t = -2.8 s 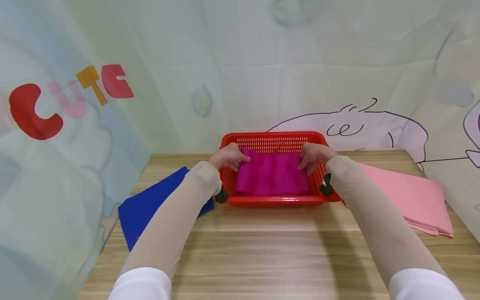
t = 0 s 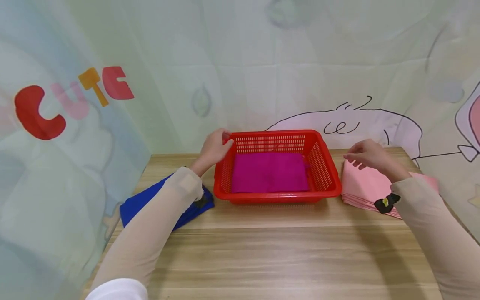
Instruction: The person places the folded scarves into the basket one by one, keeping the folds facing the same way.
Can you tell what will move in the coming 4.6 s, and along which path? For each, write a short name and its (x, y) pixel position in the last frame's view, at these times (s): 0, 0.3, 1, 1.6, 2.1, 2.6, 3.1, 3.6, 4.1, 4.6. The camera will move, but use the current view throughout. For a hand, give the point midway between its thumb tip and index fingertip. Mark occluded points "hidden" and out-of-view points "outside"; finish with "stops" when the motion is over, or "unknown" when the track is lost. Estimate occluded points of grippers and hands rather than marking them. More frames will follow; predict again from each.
folded light pink scarf: (381, 187) (381, 187) (381, 187) (392, 188) stops
left hand: (223, 137) (216, 136) (211, 144) (213, 149) stops
right hand: (334, 157) (336, 165) (336, 189) (333, 195) (334, 196) (335, 196) (338, 194) (339, 194) (340, 198) (341, 199)

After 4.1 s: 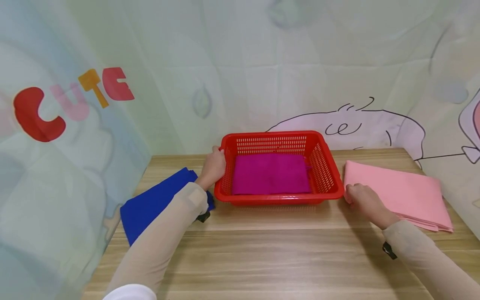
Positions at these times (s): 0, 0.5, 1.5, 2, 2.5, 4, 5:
folded light pink scarf: (396, 194) (396, 195) (396, 199) (396, 201) (395, 202) (398, 210) (397, 214)
right hand: (342, 200) (343, 201) (346, 206) (347, 209) (347, 211) (352, 227) (352, 233)

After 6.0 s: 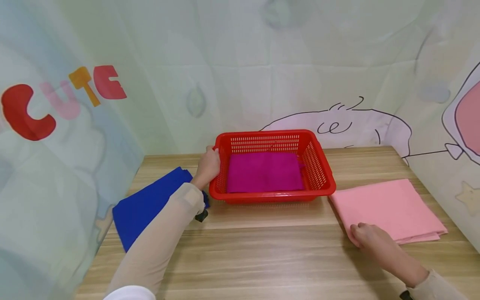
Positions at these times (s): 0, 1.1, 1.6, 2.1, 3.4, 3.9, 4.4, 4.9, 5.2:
folded light pink scarf: (386, 212) (386, 216) (385, 218) (385, 218) (384, 220) (381, 222) (380, 224) (378, 226) (376, 228)
right hand: (348, 237) (349, 244) (350, 246) (348, 245) (346, 246) (342, 248) (340, 250) (335, 252) (331, 252)

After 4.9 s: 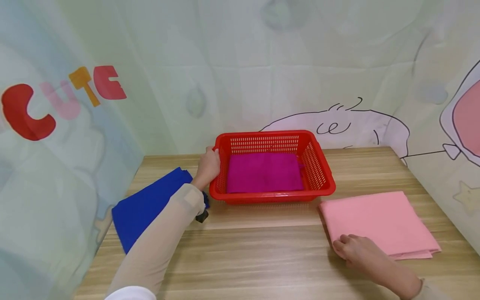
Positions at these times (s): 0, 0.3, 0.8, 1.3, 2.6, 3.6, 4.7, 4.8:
folded light pink scarf: (377, 226) (375, 228) (373, 229) (370, 231) (360, 235) (349, 238) (339, 240) (338, 240)
right hand: (335, 252) (331, 252) (326, 252) (323, 253) (311, 256) (300, 261) (289, 262) (289, 263)

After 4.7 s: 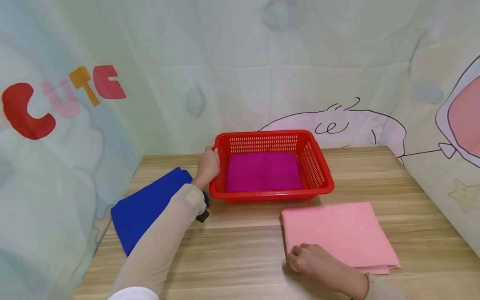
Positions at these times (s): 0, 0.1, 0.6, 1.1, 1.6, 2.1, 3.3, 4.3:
folded light pink scarf: (337, 238) (337, 237) (334, 238) (331, 238) (326, 239) (323, 240) (312, 241) (307, 243)
right hand: (289, 260) (289, 261) (284, 261) (281, 261) (275, 262) (272, 264) (260, 271) (253, 276)

